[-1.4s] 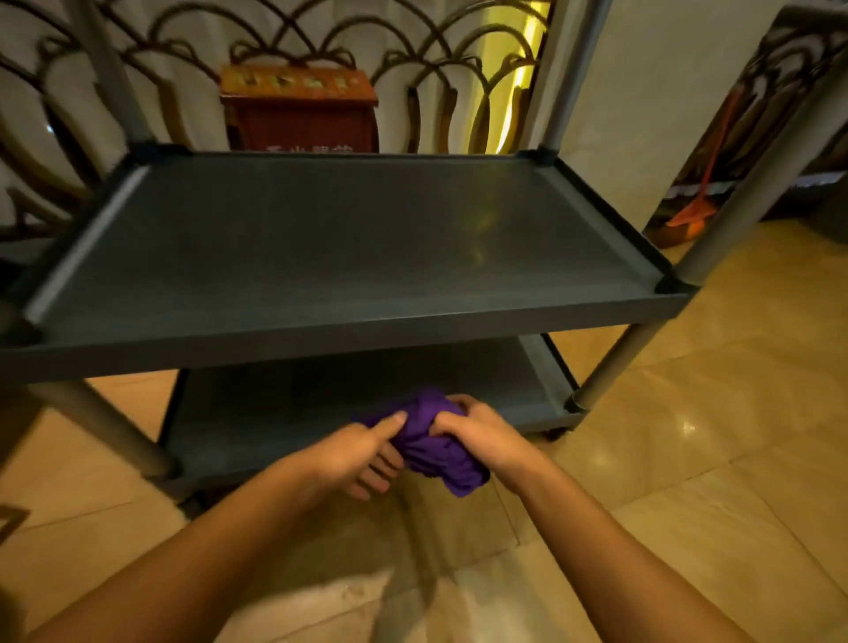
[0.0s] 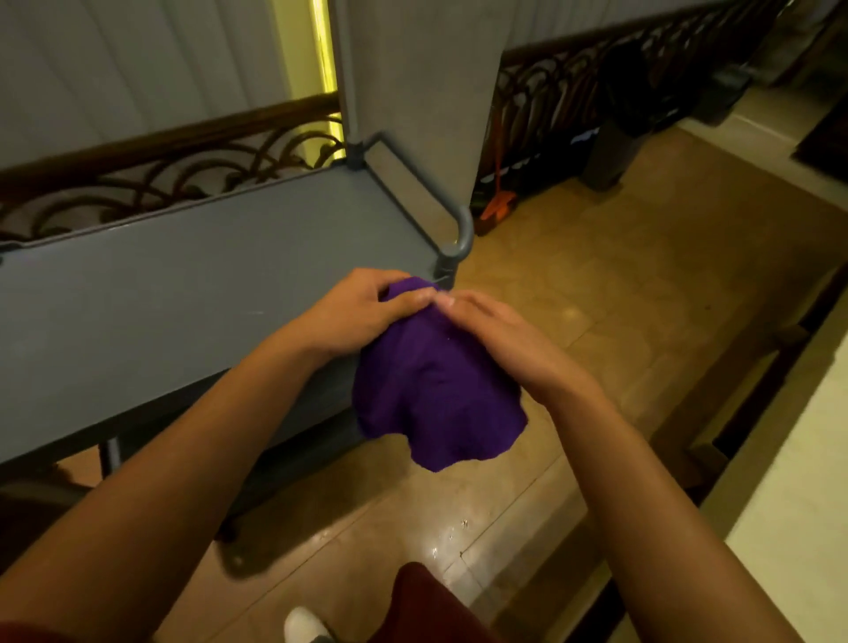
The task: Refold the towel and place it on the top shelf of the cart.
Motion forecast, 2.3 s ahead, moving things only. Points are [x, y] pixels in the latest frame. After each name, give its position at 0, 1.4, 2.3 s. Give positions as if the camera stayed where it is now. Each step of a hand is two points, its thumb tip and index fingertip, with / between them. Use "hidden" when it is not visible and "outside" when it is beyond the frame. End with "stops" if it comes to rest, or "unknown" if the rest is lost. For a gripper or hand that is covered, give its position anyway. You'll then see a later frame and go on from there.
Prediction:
purple towel: [435, 384] [475, 139] [429, 180]
left hand: [430, 290]/[436, 295] [471, 132]/[464, 151] [422, 174]/[396, 187]
right hand: [437, 297]/[424, 309] [456, 109]/[450, 101] [394, 161]/[389, 164]

